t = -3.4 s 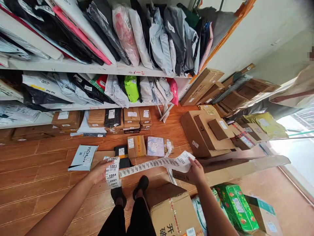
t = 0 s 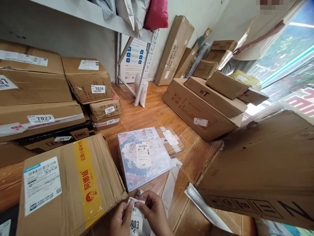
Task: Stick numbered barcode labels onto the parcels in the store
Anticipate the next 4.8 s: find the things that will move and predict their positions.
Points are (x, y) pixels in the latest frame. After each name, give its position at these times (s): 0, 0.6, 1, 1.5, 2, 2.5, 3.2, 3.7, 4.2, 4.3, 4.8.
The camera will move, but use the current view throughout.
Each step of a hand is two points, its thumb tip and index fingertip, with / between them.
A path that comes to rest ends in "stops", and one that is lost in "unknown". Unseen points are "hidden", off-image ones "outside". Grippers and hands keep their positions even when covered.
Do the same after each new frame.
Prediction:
strip of numbered barcode labels: (137, 222) outside outside outside outside outside outside hidden outside outside outside
barcode label 1002: (137, 205) (146, 185) hidden hidden hidden hidden hidden hidden hidden hidden hidden
barcode label 1003: (135, 226) (119, 235) outside outside outside outside hidden hidden hidden hidden hidden
right hand: (135, 200)/(138, 201) (148, 186)/(151, 186) (150, 181)/(156, 181) outside outside outside outside outside outside outside outside

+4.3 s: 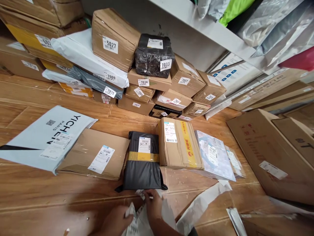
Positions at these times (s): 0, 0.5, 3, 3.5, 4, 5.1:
strip of numbered barcode labels: (132, 224) (130, 218) hidden hidden (92, 207) (76, 212)
flat brown cardboard box: (94, 154) (94, 154) hidden hidden (97, 157) (92, 173)
barcode label 1007: hidden hidden hidden hidden (94, 200) (82, 205)
left hand: (132, 213)/(130, 220) (128, 200)/(127, 202) unknown
right hand: (141, 192)/(141, 196) (147, 188)/(153, 191) (115, 150)/(118, 151) (116, 149)/(121, 155) (114, 162)/(117, 162) (114, 159)/(118, 153)

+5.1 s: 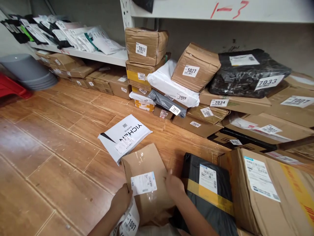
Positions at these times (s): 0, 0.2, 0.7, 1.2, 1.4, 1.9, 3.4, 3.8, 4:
strip of numbered barcode labels: (132, 217) (130, 216) (142, 227) (149, 219) (146, 213) (139, 211) (119, 211) (108, 196) (99, 192)
flat brown cardboard box: (146, 182) (159, 180) (161, 173) stops
white YICHEN mailer: (125, 136) (125, 136) (125, 136) (125, 136) (125, 136) (125, 136) (125, 136) (127, 143) (113, 147)
barcode label 1007: (137, 213) (135, 212) (143, 222) (151, 201) (149, 190) (144, 191) (146, 173) (138, 172) (144, 171)
right hand: (168, 178)/(170, 172) (167, 198)/(173, 185) (148, 203)/(147, 191) (152, 186)/(151, 185) (148, 194)/(149, 189) (146, 191)/(148, 193) (148, 170)/(149, 171) (141, 169)/(143, 170) (146, 168)/(149, 168)

